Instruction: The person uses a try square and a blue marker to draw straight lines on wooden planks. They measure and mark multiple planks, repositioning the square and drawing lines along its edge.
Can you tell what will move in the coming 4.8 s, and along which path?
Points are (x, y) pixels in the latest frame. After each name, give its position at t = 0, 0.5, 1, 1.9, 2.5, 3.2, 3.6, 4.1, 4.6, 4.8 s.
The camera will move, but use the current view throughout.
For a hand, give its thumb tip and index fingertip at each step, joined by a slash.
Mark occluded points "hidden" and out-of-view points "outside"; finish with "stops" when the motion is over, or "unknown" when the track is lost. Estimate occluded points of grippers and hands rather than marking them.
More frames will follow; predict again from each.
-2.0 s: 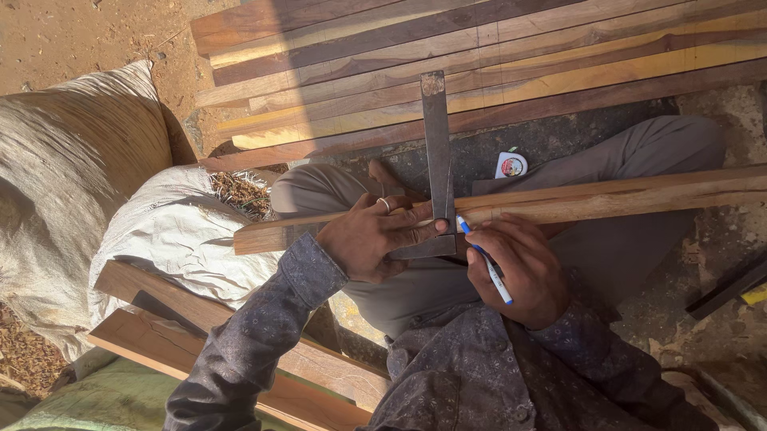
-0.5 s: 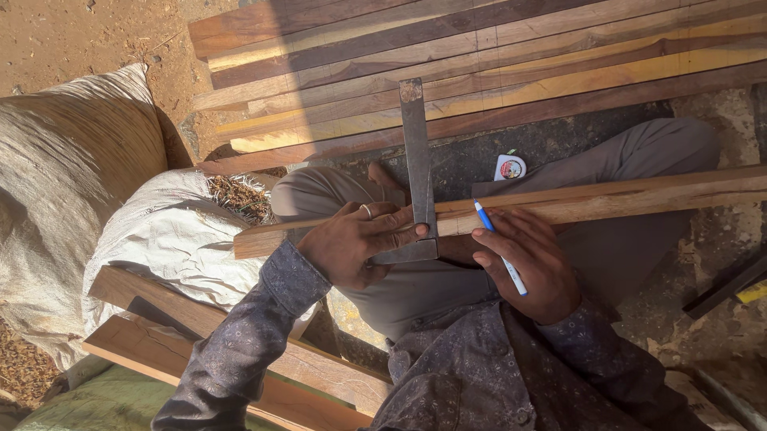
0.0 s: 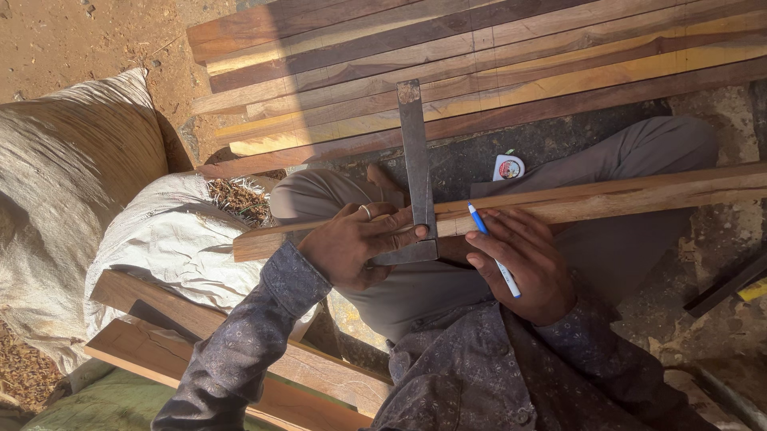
metal try square: (418, 177) (419, 176) (421, 174) (441, 163) (445, 164) (392, 239) (293, 319) (320, 274) (346, 231) (413, 238)
blue and white marker pen: (494, 250) (487, 258) (467, 273) (532, 221) (531, 213) (535, 194) (511, 192) (525, 241) (537, 250) (541, 245)
long wooden plank with pen marks: (539, 206) (537, 204) (537, 206) (548, 196) (553, 193) (526, 202) (501, 215) (517, 241) (558, 238) (539, 236)
left hand: (384, 276)/(424, 231) (386, 276)/(425, 229) (385, 274)/(427, 227) (412, 258)/(450, 218) (417, 259)/(455, 211) (324, 272)/(326, 250) (194, 326)/(241, 309) (231, 320)/(244, 296) (380, 321)/(360, 306) (405, 317)/(411, 293)
right hand: (469, 260)/(472, 236) (465, 264)/(463, 241) (451, 271)/(448, 248) (511, 230)/(513, 198) (508, 222)/(510, 191) (504, 213)/(515, 187) (485, 211)/(492, 184) (513, 250)/(510, 224) (527, 256)/(514, 241) (529, 249)/(517, 237)

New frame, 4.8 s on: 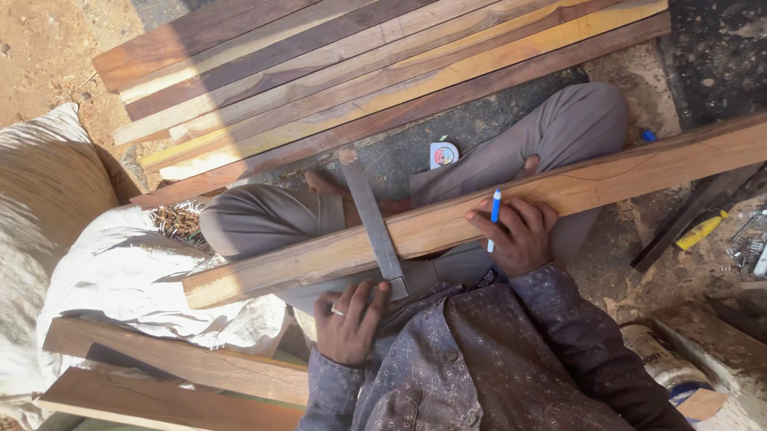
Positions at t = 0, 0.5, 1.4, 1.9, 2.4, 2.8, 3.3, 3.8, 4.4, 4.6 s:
metal try square: (376, 230) (374, 223) (423, 239) (442, 218) (439, 209) (432, 208) (428, 207) (426, 203) stops
blue and white marker pen: (494, 220) (505, 197) (515, 177) (517, 120) (509, 119) (504, 121) (502, 164) (477, 183) (471, 181) (469, 181)
long wooden plank with pen marks: (491, 212) (485, 218) (492, 193) (484, 154) (487, 146) (481, 147) (475, 144) (480, 139) stops
left hand: (378, 308)/(380, 282) (384, 281)/(362, 265) (384, 184)/(406, 159) (402, 158)/(407, 133) (403, 155)/(392, 151) (399, 154)/(387, 147) (403, 156)/(387, 142) (405, 161)/(393, 130) stops
right hand: (485, 227)/(471, 216) (478, 246)/(490, 190) (472, 231)/(500, 167) (484, 186)/(501, 116) (473, 182)/(492, 112) (468, 181)/(487, 112) (494, 167)/(496, 143) (458, 182)/(456, 159) (453, 182)/(451, 163) (450, 181)/(447, 162)

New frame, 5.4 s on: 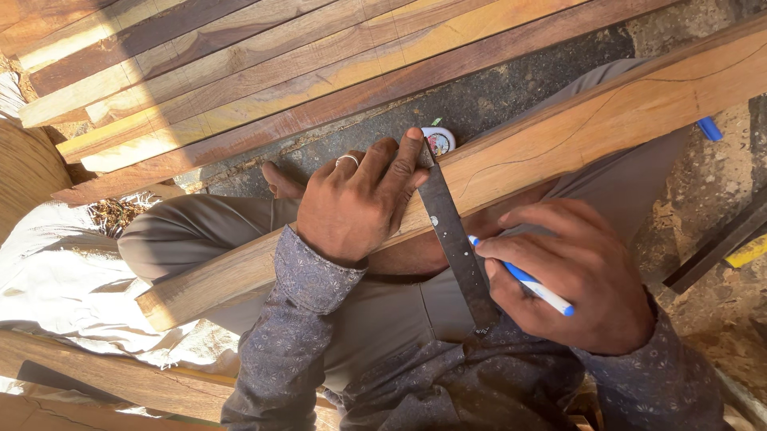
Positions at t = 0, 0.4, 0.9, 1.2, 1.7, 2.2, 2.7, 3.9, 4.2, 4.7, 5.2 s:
metal try square: (452, 233) (456, 238) (453, 239) (457, 235) (455, 236) (451, 235) (435, 249) (420, 256) (420, 255) (413, 253) (408, 253)
blue and white marker pen: (521, 275) (549, 220) (550, 221) (547, 219) (497, 209) (520, 249) (533, 214) (521, 210) (520, 215) (447, 234) (453, 253)
long wooden plank with pen marks: (527, 150) (543, 148) (551, 146) (550, 143) (543, 140) (531, 146) (532, 156) (524, 157) (524, 154) (510, 153) (498, 157)
left hand: (423, 177)/(416, 126) (421, 181)/(419, 130) (418, 173)/(417, 127) (421, 172)/(419, 124) (417, 172)/(419, 124) (417, 179)/(412, 128) (395, 195)/(397, 147) (383, 206)/(380, 161) (383, 209)/(380, 163) (380, 207)/(376, 159) (380, 212)/(373, 162)
right hand: (491, 269)/(483, 245) (520, 213)/(525, 181) (523, 214)/(527, 184) (521, 215)/(524, 185) (470, 205)/(469, 179) (486, 245)/(481, 231) (504, 211)/(510, 179) (496, 206)/(499, 177) (492, 208)/(496, 181) (418, 230)/(413, 206) (425, 247)/(418, 227)

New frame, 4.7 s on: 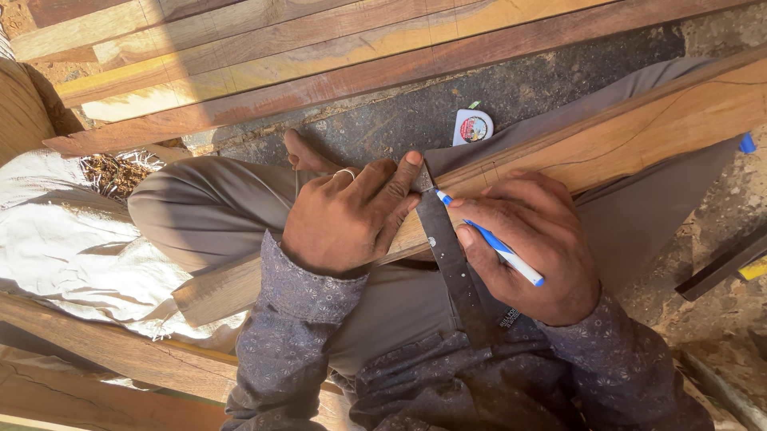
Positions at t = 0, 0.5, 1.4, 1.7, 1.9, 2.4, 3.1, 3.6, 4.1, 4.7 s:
metal try square: (448, 254) (443, 254) (427, 262) (427, 262) (428, 261) (428, 261) (431, 256) (431, 261) (435, 255) (472, 246)
blue and white marker pen: (490, 238) (495, 258) (531, 227) (524, 227) (515, 226) (513, 230) (472, 241) (614, 113) (654, 176) (651, 180)
long wooden plank with pen marks: (563, 156) (551, 159) (555, 159) (547, 160) (544, 158) (541, 155) (547, 158) (559, 172) (559, 182) (574, 173)
left hand: (414, 203)/(416, 152) (414, 209)/(412, 156) (399, 213)/(393, 166) (398, 213)/(392, 163) (400, 213)/(394, 163) (399, 211)/(393, 161) (404, 211)/(400, 159) (404, 209)/(401, 159) (413, 211)/(427, 169) (442, 162)/(447, 149)
right hand: (459, 231)/(455, 206) (465, 250)/(457, 228) (501, 226)/(504, 189) (496, 223)/(497, 192) (488, 222)/(489, 192) (483, 224)/(485, 195) (444, 239)/(439, 214) (550, 170)/(578, 106) (551, 210)/(620, 188) (556, 191)/(616, 192)

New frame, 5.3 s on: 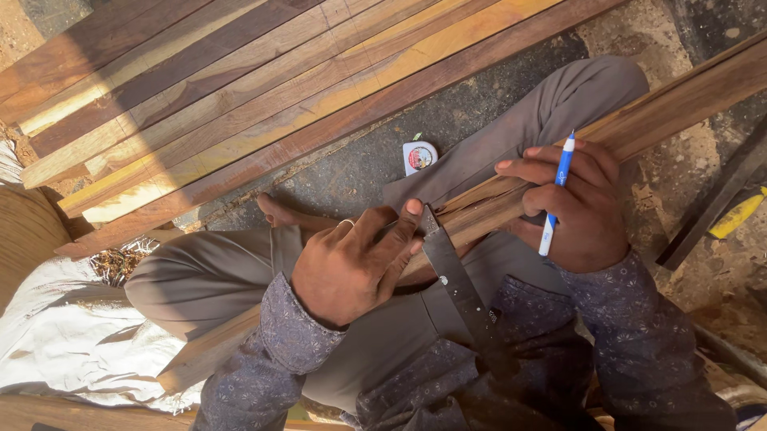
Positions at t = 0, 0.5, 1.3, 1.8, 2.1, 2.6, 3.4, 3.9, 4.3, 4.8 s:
metal try square: (458, 283) (455, 280) (462, 271) (462, 273) (466, 277) (440, 291) (431, 291) stops
blue and white marker pen: (557, 194) (559, 240) (517, 260) (513, 278) (559, 263) (542, 251) (534, 246) (486, 276) (475, 280) (565, 277)
left hand: (413, 250)/(418, 200) (412, 244)/(410, 193) (421, 242)/(419, 188) (423, 241)/(419, 192) (424, 240)/(418, 192) (400, 255)/(396, 208) stops
right hand: (500, 219)/(532, 209) (551, 280)/(513, 216) (487, 255)/(483, 237) (486, 272)/(484, 258) (524, 261)/(522, 244) (515, 249)/(516, 222) (511, 246)/(510, 220) (463, 273)/(456, 249) (446, 276)/(439, 249) (526, 285)/(522, 236)

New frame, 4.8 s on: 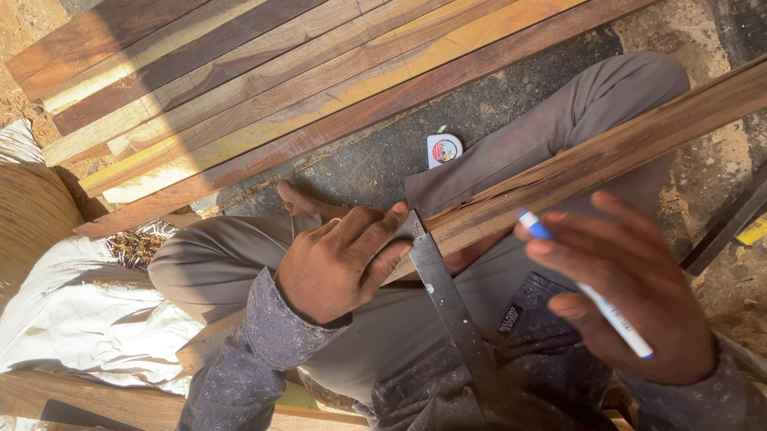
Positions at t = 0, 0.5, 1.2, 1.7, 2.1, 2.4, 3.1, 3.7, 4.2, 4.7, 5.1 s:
metal try square: (442, 290) (410, 323) (393, 305) (343, 297) (334, 278) (488, 284) (492, 228) (661, 234) (667, 225) (666, 221) (657, 231)
blue and white marker pen: (585, 285) (724, 124) (699, 121) outside outside outside outside outside outside outside outside
long wooden plank with pen marks: (537, 187) (513, 214) (385, 272) (340, 273) (340, 263) (350, 265) (422, 226) (398, 251) (470, 246) (508, 253) (523, 254)
left hand: (409, 254)/(404, 207) (372, 283)/(359, 228) (362, 274)/(349, 228) (320, 259)/(294, 233) (301, 231)/(277, 201) (463, 226)/(429, 171) (397, 183)/(368, 159) (649, 156)/(632, 147) (620, 229)/(692, 137) (618, 212)/(705, 134) (639, 211)/(668, 118)
right hand: (542, 292)/(539, 241) (657, 165)/(716, 144) (606, 125)/(663, 129) outside (749, 119)/outside (748, 122)/outside (715, 112)/(726, 152) (734, 129)/(759, 169) (733, 119)/(762, 163) (745, 113)/outside (755, 149)/outside

